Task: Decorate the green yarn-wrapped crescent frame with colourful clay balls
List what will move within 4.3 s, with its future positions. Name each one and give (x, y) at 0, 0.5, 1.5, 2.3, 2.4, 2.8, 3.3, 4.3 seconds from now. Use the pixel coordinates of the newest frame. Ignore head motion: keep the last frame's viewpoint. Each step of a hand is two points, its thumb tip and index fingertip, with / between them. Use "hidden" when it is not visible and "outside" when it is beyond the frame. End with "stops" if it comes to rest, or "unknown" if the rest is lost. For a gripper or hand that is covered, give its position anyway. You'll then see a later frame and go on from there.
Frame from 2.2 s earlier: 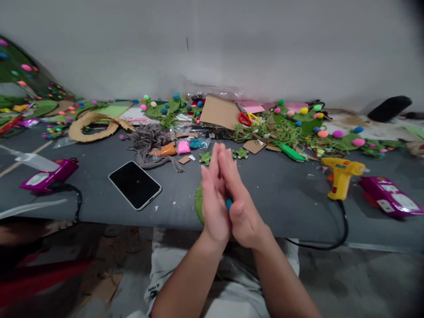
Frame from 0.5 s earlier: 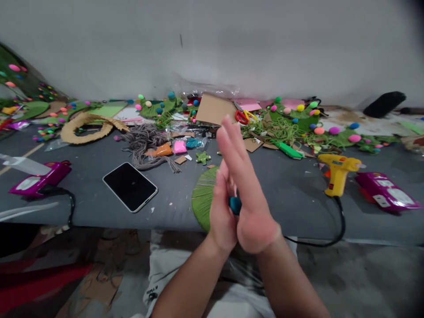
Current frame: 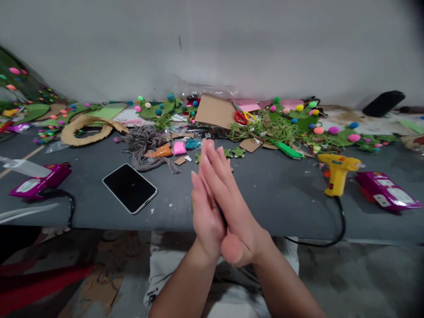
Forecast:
teal clay ball: (234, 204) (235, 202) (232, 217) (229, 214) (227, 218) (231, 205) (233, 215) hidden
left hand: (186, 172)/(204, 139) (202, 182)/(231, 150) (200, 170)/(218, 141) (164, 176)/(209, 137) (169, 174)/(209, 138) (187, 180)/(230, 149) (208, 172)/(220, 146) (229, 173)/(230, 148)
right hand: (223, 271)/(202, 161) (263, 197)/(233, 115) (263, 263)/(235, 147) (239, 224)/(228, 155) (240, 249)/(226, 159) (246, 197)/(232, 131) (279, 222)/(228, 148) (284, 199)/(248, 134)

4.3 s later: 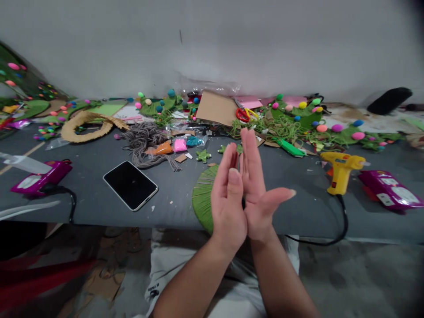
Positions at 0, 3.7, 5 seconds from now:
left hand: (231, 170)/(232, 145) (197, 217)/(223, 142) (219, 185)/(234, 138)

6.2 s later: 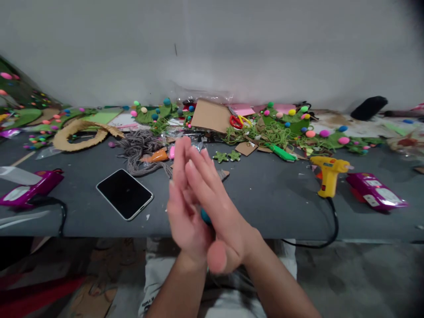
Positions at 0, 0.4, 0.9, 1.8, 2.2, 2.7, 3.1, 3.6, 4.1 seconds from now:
teal clay ball: (205, 216) (209, 197) (176, 181) (214, 160) (210, 155) stops
green yarn-wrapped crescent frame: hidden hidden (205, 213) (213, 209) stops
yellow hot glue gun: (329, 172) (329, 172) (329, 172) (331, 171) (264, 160) (244, 166) stops
left hand: (169, 182)/(189, 147) (199, 169)/(212, 156) (170, 157)/(176, 147) (221, 155)/(222, 148) (220, 157)/(216, 155) (220, 161)/(219, 155) (219, 162)/(219, 152) (218, 160)/(216, 151) (216, 160)/(215, 151)
right hand: (188, 284)/(193, 159) (208, 205)/(210, 123) (216, 246)/(212, 222) (316, 178)/(337, 183) (262, 168)/(275, 174) (242, 165)/(252, 178) (241, 166)/(254, 180) (243, 169)/(252, 178) (259, 187)/(247, 176)

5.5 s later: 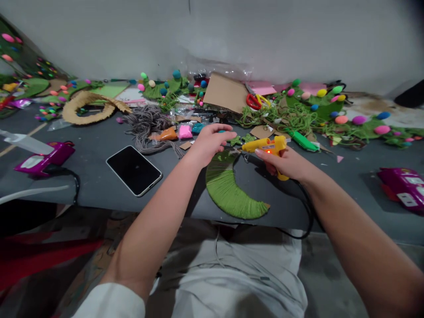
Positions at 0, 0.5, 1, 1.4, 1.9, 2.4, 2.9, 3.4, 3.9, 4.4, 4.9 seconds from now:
left hand: (236, 135)/(234, 130) (230, 151)/(229, 148) (237, 155)/(231, 151) stops
right hand: (253, 152)/(269, 168) (254, 153)/(259, 165) (251, 151)/(266, 165) (252, 153)/(267, 166) (253, 153)/(264, 167) (254, 152)/(268, 167) (255, 151)/(261, 166) (252, 151)/(257, 165) (252, 152)/(261, 165) (251, 152)/(265, 165) (255, 153)/(270, 166)

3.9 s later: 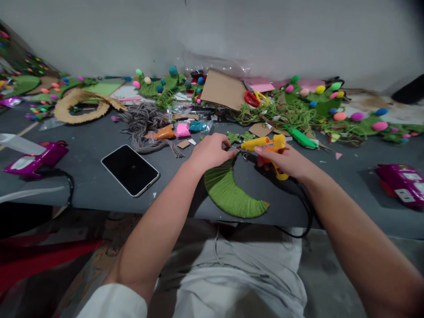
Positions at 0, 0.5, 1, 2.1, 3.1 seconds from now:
left hand: (236, 153)/(229, 149) (236, 153)/(229, 149) (236, 153)/(229, 149) (230, 135)/(232, 143) (226, 125)/(230, 123)
right hand: (251, 150)/(260, 163) (250, 150)/(265, 163) (254, 151)/(269, 164) (260, 149)/(264, 160) (260, 148)/(263, 153)

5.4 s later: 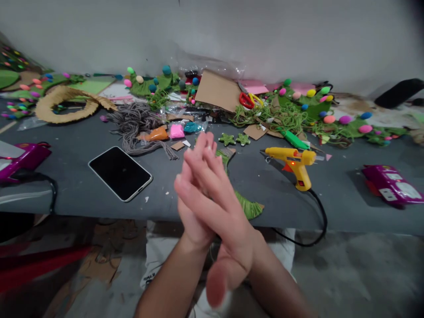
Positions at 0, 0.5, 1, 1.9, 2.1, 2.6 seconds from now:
teal clay ball: hidden (221, 205) (216, 194) (223, 199) (224, 200) (219, 203)
right hand: (208, 284)/(191, 164) (206, 234)/(198, 132) (201, 216)/(196, 131) (203, 206)/(198, 151) (225, 204)/(216, 129) (209, 217)/(204, 142)

